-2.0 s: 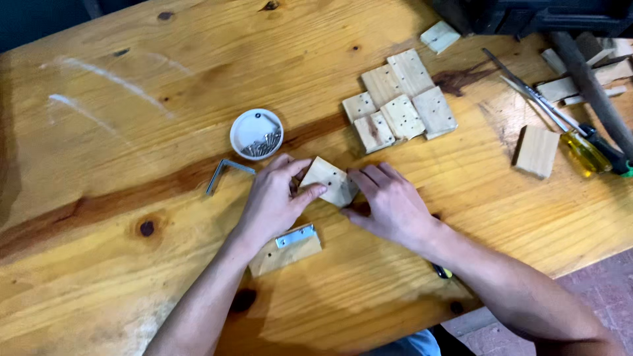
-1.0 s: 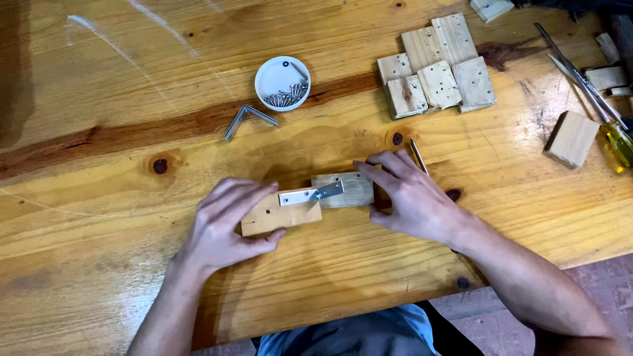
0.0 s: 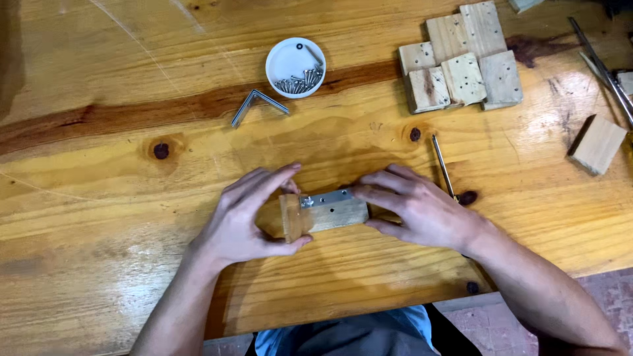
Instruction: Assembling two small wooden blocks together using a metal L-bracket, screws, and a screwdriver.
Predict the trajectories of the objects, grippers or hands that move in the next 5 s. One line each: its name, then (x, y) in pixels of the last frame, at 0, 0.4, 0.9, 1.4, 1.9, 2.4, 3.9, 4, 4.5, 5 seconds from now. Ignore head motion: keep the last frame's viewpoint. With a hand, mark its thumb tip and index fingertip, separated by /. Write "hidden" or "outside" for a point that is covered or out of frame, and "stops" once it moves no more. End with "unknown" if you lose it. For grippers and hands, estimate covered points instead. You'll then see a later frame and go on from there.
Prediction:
pale grey wooden block with holes: (334, 211) (337, 211) (337, 212) (339, 210) (338, 208) (342, 175) (344, 186) (349, 177) (350, 173) (341, 174)
tan wooden block with metal L-bracket: (291, 218) (304, 218) (306, 210) (308, 214) (312, 238) (320, 211) (318, 226) (314, 208) (313, 199) (308, 201)
left hand: (312, 239)/(305, 163) (318, 234)/(315, 186) (320, 231)/(320, 193) (320, 231)/(319, 192) (314, 234)/(320, 199) (309, 202)/(321, 164) (329, 172)/(339, 164) (324, 157)/(330, 149) (344, 195)/(339, 145) (339, 174)/(319, 144)
right hand: (373, 221)/(360, 199) (371, 225)/(360, 201) (369, 226)/(361, 203) (362, 206)/(357, 190) (358, 190)/(350, 185) (367, 164)/(359, 157) (353, 170)/(344, 165) (361, 160)/(354, 153) (366, 160)/(362, 152) (359, 164)/(357, 155)

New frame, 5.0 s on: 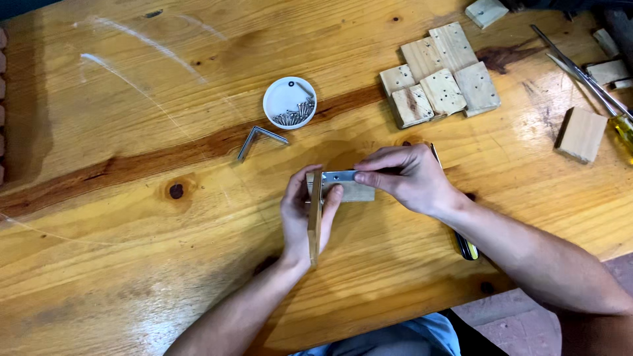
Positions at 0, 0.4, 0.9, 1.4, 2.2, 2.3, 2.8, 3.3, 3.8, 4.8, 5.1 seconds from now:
pale grey wooden block with holes: (343, 188) (348, 180) (352, 181) (350, 182) (346, 184) (346, 184) (341, 183) (318, 160) (311, 150) (319, 170) (320, 171)
tan wooden block with metal L-bracket: (315, 217) (326, 210) (327, 205) (328, 206) (325, 208) (326, 209) (327, 210) (312, 200) (303, 193) (311, 194) (313, 195)
left hand: (341, 189)/(320, 164) (343, 250)/(326, 149) (345, 260)/(326, 155) (343, 263)/(331, 162) (344, 264)/(332, 166) (346, 263)/(332, 168) (349, 266)/(330, 168) (339, 255)/(309, 154) (326, 242)/(303, 151) (335, 249)/(314, 153) (340, 249)/(315, 154)
right hand: (359, 177)/(355, 169) (365, 168)/(361, 160) (364, 167)/(362, 162) (361, 168)/(360, 159) (360, 171)/(359, 165) (360, 171)/(358, 166) (363, 173)/(354, 166) (331, 146)/(323, 141) (297, 115)/(300, 119) (328, 165)/(331, 163) (332, 165)/(332, 163)

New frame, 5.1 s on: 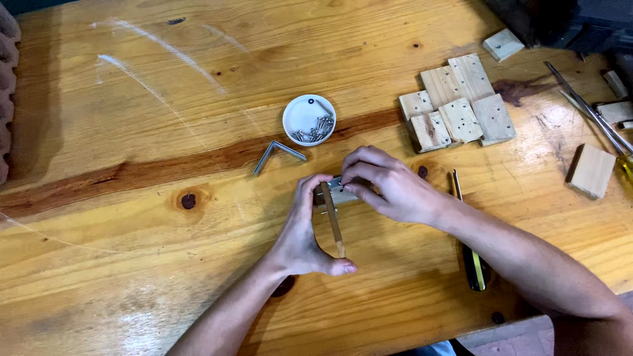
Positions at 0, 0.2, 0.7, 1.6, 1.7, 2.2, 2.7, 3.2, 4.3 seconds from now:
pale grey wooden block with holes: (339, 194) (339, 194) (339, 194) (337, 198) (337, 198) (337, 196) (371, 184) (376, 186) (357, 184)
tan wooden block with metal L-bracket: (332, 219) (333, 218) (333, 217) (330, 218) (331, 219) (330, 222) (361, 226) (362, 230) (353, 231)
black and yellow screwdriver: (467, 233) (467, 233) (467, 233) (467, 233) (467, 233) (467, 233) (465, 228) (451, 230) (393, 233)
small silver screw: (341, 184) (341, 185) (339, 185) (336, 187) (336, 187) (335, 187) (362, 185) (366, 188) (351, 191)
left hand: (359, 277)/(335, 177) (360, 278)/(335, 176) (355, 281)/(334, 173) (351, 279)/(335, 178) (351, 282)/(336, 175) (355, 283)/(337, 180) (397, 282)/(363, 187) (394, 282)/(364, 192) (379, 282)/(350, 191)
right hand: (350, 188)/(349, 186) (348, 190)/(348, 187) (348, 188)/(344, 188) (348, 193)/(345, 193) (345, 192)/(344, 192) (351, 195)/(347, 190) (443, 244)/(446, 237) (452, 255)/(464, 231) (402, 258)/(396, 238)

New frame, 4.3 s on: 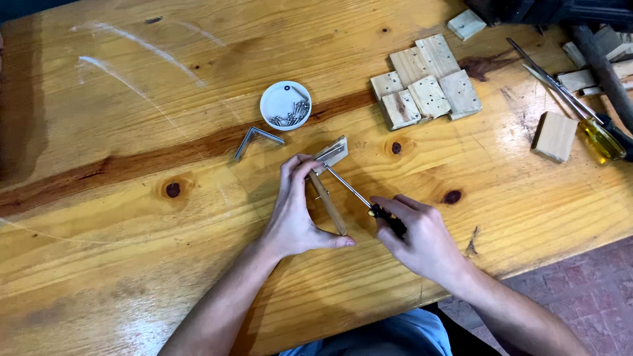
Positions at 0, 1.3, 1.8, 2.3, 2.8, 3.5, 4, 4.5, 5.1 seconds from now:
black and yellow screwdriver: (372, 208) (366, 211) (365, 207) (364, 209) (362, 208) stops
left hand: (355, 247)/(323, 164) (350, 243)/(322, 163) (353, 245)/(306, 143) (353, 244)/(306, 144) (351, 243)/(305, 145) (349, 243)/(305, 142) (348, 242)/(306, 144) (347, 242)/(305, 144) (344, 245)/(315, 153)
right hand: (376, 225)/(371, 207) (376, 214)/(371, 208) (369, 215)/(369, 210) (361, 221)/(366, 211) (362, 220)/(366, 214) (371, 203)/(366, 229) (368, 207)/(365, 225) (364, 208)/(362, 224) (368, 204)/(362, 221)

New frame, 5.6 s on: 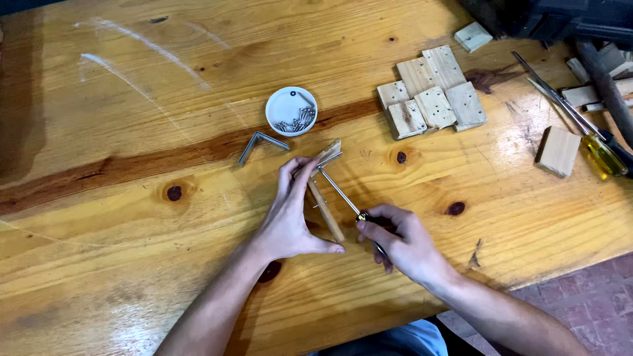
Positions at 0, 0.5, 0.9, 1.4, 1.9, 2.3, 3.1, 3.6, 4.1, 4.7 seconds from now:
pale grey wooden block with holes: (325, 156) (315, 164) stops
small silver screw: (319, 168) (312, 172) (312, 174) stops
left hand: (344, 255)/(320, 161) (304, 185)/(300, 157) (308, 180)/(308, 166) (308, 175)/(308, 165) (310, 174)/(306, 164) (311, 180)/(307, 170) stops
right hand: (362, 224)/(360, 221) (363, 220)/(360, 211) (357, 231)/(361, 219) (362, 223)/(361, 216) (362, 216)/(355, 226) (366, 230)/(372, 229) (363, 226)/(367, 226) (366, 225)/(373, 220) (366, 229)/(374, 217) (367, 224)/(367, 219)

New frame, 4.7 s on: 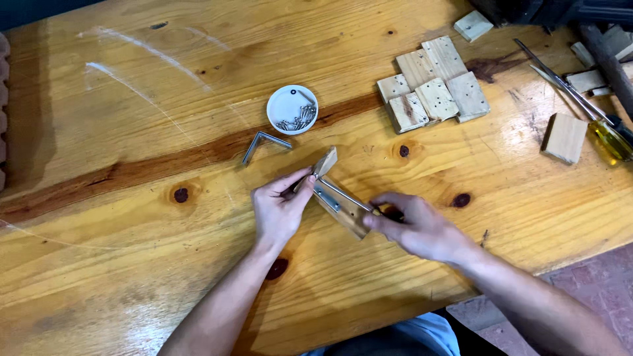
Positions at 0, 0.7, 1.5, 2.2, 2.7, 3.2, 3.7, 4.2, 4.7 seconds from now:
tan wooden block with metal L-bracket: (341, 208) (342, 212) (335, 220) (333, 222) (340, 221) (340, 220) (345, 219) stops
black and yellow screwdriver: (370, 209) (340, 146) (351, 147) (350, 148) (386, 195) (376, 224) (373, 222) (379, 220) (378, 220)
left hand: (313, 179)/(310, 167) (313, 180)/(312, 167) (319, 185)/(313, 172) (317, 185)/(312, 175) (319, 187)/(314, 177) (318, 185)/(314, 176) (321, 186)/(317, 178) stops
right hand: (373, 220)/(373, 215) (327, 160)/(335, 150) (340, 160)/(341, 158) (340, 160)/(341, 156) (384, 215)/(389, 193) (375, 235)/(371, 222) (383, 222)/(372, 220) (382, 227)/(387, 222) (382, 229)/(383, 220)

